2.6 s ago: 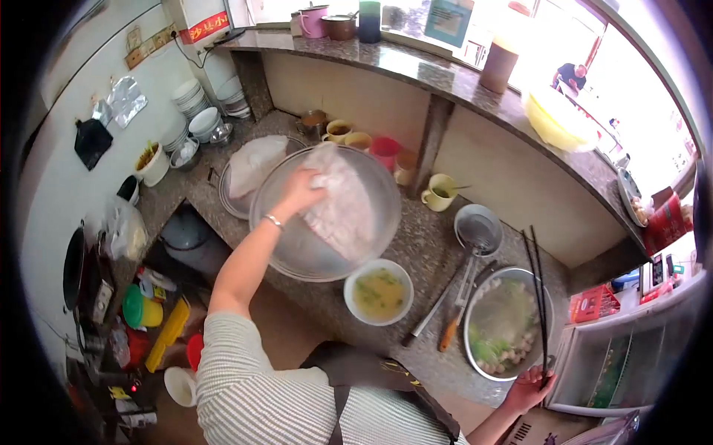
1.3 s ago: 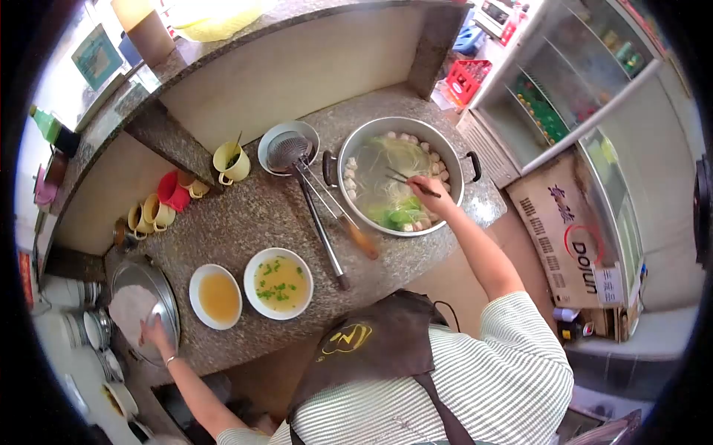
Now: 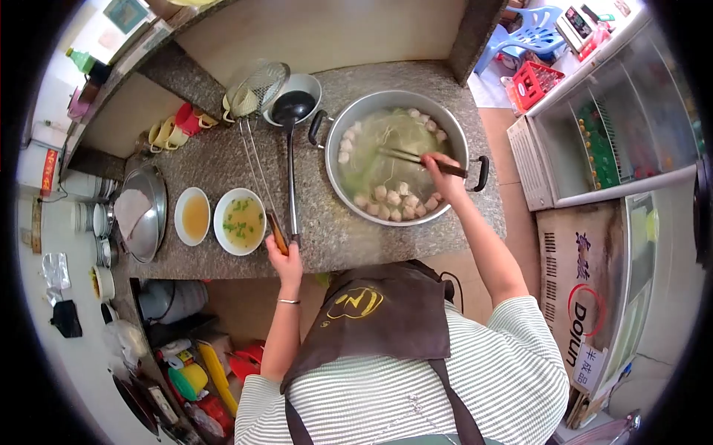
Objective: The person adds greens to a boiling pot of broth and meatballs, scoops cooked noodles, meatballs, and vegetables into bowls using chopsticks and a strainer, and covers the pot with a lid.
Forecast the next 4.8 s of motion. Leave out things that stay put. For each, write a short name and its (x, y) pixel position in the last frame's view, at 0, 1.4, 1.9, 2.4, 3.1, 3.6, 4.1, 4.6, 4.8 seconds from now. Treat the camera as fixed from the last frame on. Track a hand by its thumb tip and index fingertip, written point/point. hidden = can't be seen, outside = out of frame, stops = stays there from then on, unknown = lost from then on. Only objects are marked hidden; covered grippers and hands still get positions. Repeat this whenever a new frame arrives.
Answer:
pair of long dark chopsticks: (423, 160) (462, 180) (469, 182) (497, 187) (484, 182) (443, 193) (455, 180) (438, 187) (443, 168)
wire strainer with orange wooden handle: (258, 156) (334, 179) (363, 194) (374, 207) (354, 200) (358, 206) (347, 203) (344, 209) (336, 204)
bunch of pale yellow noodles: (392, 167) (414, 166) (413, 172) (401, 166) (376, 156) (379, 191) (374, 163) (370, 171) (366, 164)
left hand: (291, 241)/(283, 235) (326, 278)/(322, 277) (351, 249)/(350, 253) (350, 253)/(362, 254) (337, 262)/(343, 263) (344, 244)/(336, 238) (333, 235)/(341, 240) (332, 242)/(335, 245) (320, 237)/(330, 238)
right hand: (428, 160)/(426, 159) (465, 176)/(463, 175) (475, 184)/(472, 181) (523, 195)/(514, 191) (503, 189)/(497, 183) (449, 193)/(444, 189) (466, 181)/(461, 178) (450, 185)/(446, 182) (467, 172)/(458, 169)

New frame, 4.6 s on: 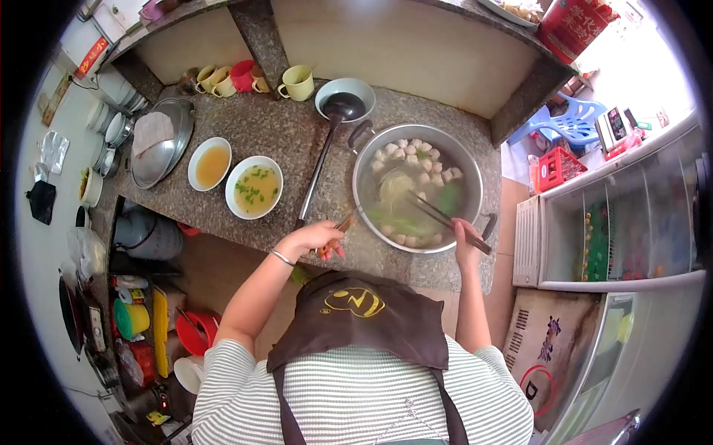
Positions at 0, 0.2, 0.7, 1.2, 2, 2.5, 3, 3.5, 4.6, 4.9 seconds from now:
pair of long dark chopsticks: (450, 222) (461, 207) (441, 217) (458, 219) (483, 216) (462, 237) (468, 237) (517, 249) (474, 228) (473, 231)
wire strainer with orange wooden handle: (362, 210) (357, 203) (353, 208) (355, 198) (370, 199) (387, 173) (380, 179) (362, 192) (353, 191) (353, 191)
bunch of pale yellow noodles: (397, 187) (396, 179) (380, 193) (383, 177) (408, 180) (418, 179) (420, 191) stops
left hand: (341, 235)/(341, 240) (333, 226)/(340, 231) (333, 237)/(329, 239) (340, 228)/(341, 229) (342, 231)/(345, 231) (348, 231)/(348, 203) (337, 256)/(338, 227) (331, 265)/(328, 248) (327, 269)/(323, 254) (328, 267)/(324, 253)
right hand: (461, 224)/(458, 221) (480, 217)/(473, 213) (450, 218)/(446, 215) (462, 216)/(460, 214) (493, 220)/(487, 215) (471, 239)/(469, 236) (473, 236)/(470, 232) (521, 239)/(514, 239) (489, 226)/(481, 226) (489, 229)/(482, 229)

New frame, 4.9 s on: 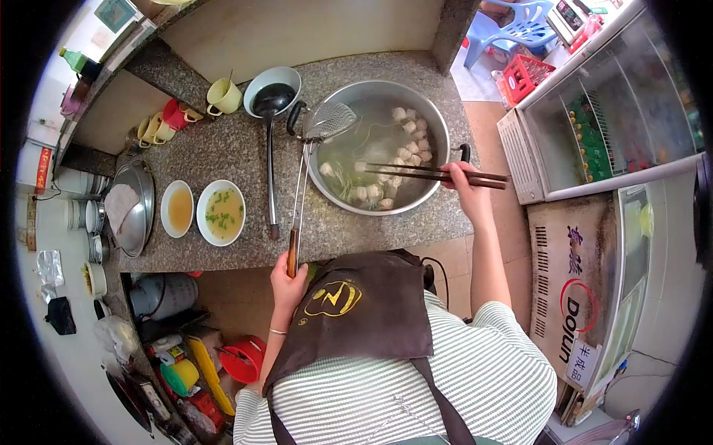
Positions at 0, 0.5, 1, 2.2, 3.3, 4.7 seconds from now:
pair of long dark chopsticks: (437, 175) (454, 164) (372, 181) (436, 164) (458, 159) (430, 165)
wire strainer with orange wooden handle: (301, 180) (303, 174) (300, 173) (334, 187) (341, 193) (329, 196)
bunch of pale yellow noodles: (354, 161) hidden hidden (380, 160) (377, 159) (356, 166)
left hand: (306, 265)/(297, 252) (306, 262)/(297, 248) (304, 263)/(293, 248) (326, 251)/(319, 240) (316, 239)/(324, 232) (302, 233)/(309, 229)
right hand: (453, 167)/(446, 170) (471, 162)/(463, 162) (369, 182)/(368, 178) (438, 164)/(438, 163) (467, 163)/(464, 161) (442, 163)/(439, 160)

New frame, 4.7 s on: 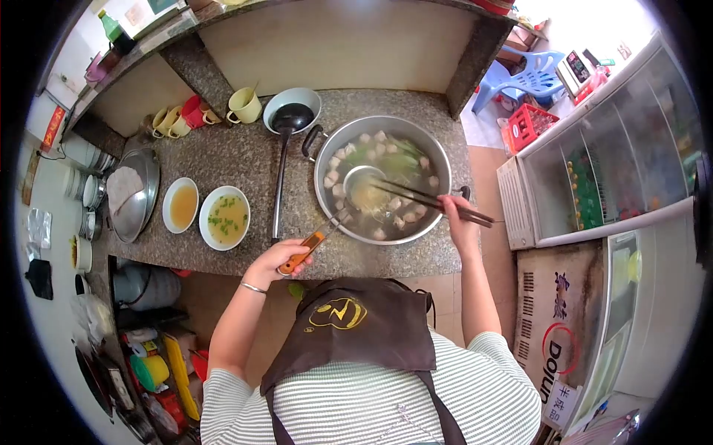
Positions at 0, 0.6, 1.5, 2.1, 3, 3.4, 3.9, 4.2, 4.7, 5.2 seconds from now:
pair of long dark chopsticks: (435, 201) (424, 201) (425, 204) (436, 208) (428, 203) (430, 207) (470, 217) (462, 213) (410, 224) (430, 219)
wire strainer with orange wooden handle: (338, 218) (333, 208) (334, 216) (327, 203) (330, 210) (335, 221) (329, 221) (326, 221) (336, 203) (339, 202)
bunch of pale yellow noodles: (368, 194) (363, 188) (362, 190) (353, 177) (360, 187) (362, 189) (354, 174) (353, 171) (357, 151) (356, 151)
left hand: (308, 248)/(314, 246) (310, 250)/(314, 241) (316, 255)/(321, 250) (311, 252)/(313, 245) (312, 256)/(315, 244) (311, 256)/(317, 253) (307, 286)/(313, 267) (303, 290)/(310, 270) (329, 274)/(332, 256) (336, 268)/(339, 250)
right hand: (446, 200)/(443, 198) (432, 204)/(430, 202) (435, 202)/(433, 199) (442, 204)/(440, 203) (434, 200)/(432, 198) (446, 205)/(442, 204) (504, 226)/(496, 223) (503, 226)/(495, 223) (456, 228)/(446, 229) (456, 229)/(449, 227)

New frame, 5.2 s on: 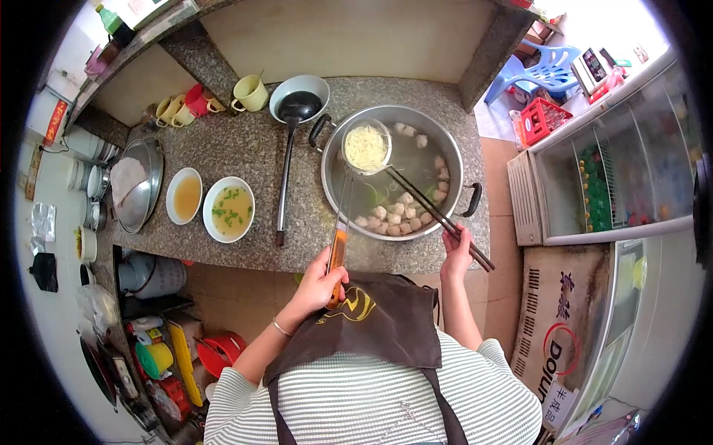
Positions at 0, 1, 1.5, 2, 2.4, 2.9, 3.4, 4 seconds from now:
pair of long dark chopsticks: (440, 218) (447, 190) (463, 216) (462, 206) (489, 183) (447, 156) (276, 191) (258, 197)
wire strainer with orange wooden handle: (346, 200) (347, 214) (342, 214) (339, 216) (331, 216) (316, 219) (203, 267) (187, 265)
bunch of pale yellow noodles: (365, 147) (374, 159) (375, 157) (375, 161) (372, 147) (356, 152) (228, 198) (223, 213)
left hand: (342, 269)/(345, 250) (332, 282)/(339, 265) (318, 284)/(326, 264) (312, 285)/(321, 266) (306, 288)/(312, 276) (309, 278)/(315, 270) (228, 332)/(215, 314) (214, 329)/(198, 312)
right hand: (467, 230)/(459, 227) (490, 225)/(480, 218) (507, 231)/(497, 229) (514, 218)/(504, 217) (544, 218)/(535, 214) (514, 184)/(502, 181) (311, 181)/(306, 182) (271, 182)/(269, 186)

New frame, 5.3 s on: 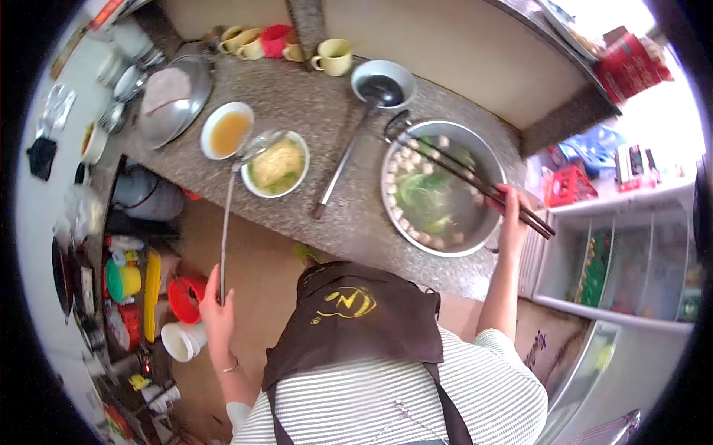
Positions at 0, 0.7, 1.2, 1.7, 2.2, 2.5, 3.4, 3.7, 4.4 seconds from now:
pair of long dark chopsticks: (477, 182) (482, 216) (480, 213) (480, 213) (501, 229) (501, 239) (492, 247) (490, 231) (530, 246)
wire strainer with orange wooden handle: (231, 195) (322, 169) (350, 181) (395, 201) (416, 206) (412, 205) (403, 185) (412, 203) (415, 201)
left hand: (230, 294)/(217, 268) (281, 278)/(275, 245) (303, 281)/(298, 249) (351, 258)/(350, 231) (377, 242)/(378, 232) (378, 233)/(380, 233) (374, 227)/(374, 220) (378, 235)/(378, 228) (366, 249)/(376, 237)
right hand: (509, 192)/(497, 189) (483, 211)/(482, 209) (480, 211)/(478, 210) (478, 208)/(478, 209) (516, 235)/(510, 232) (509, 238)/(505, 236) (495, 242)/(492, 241) (500, 236)/(495, 233) (547, 262)/(541, 255)

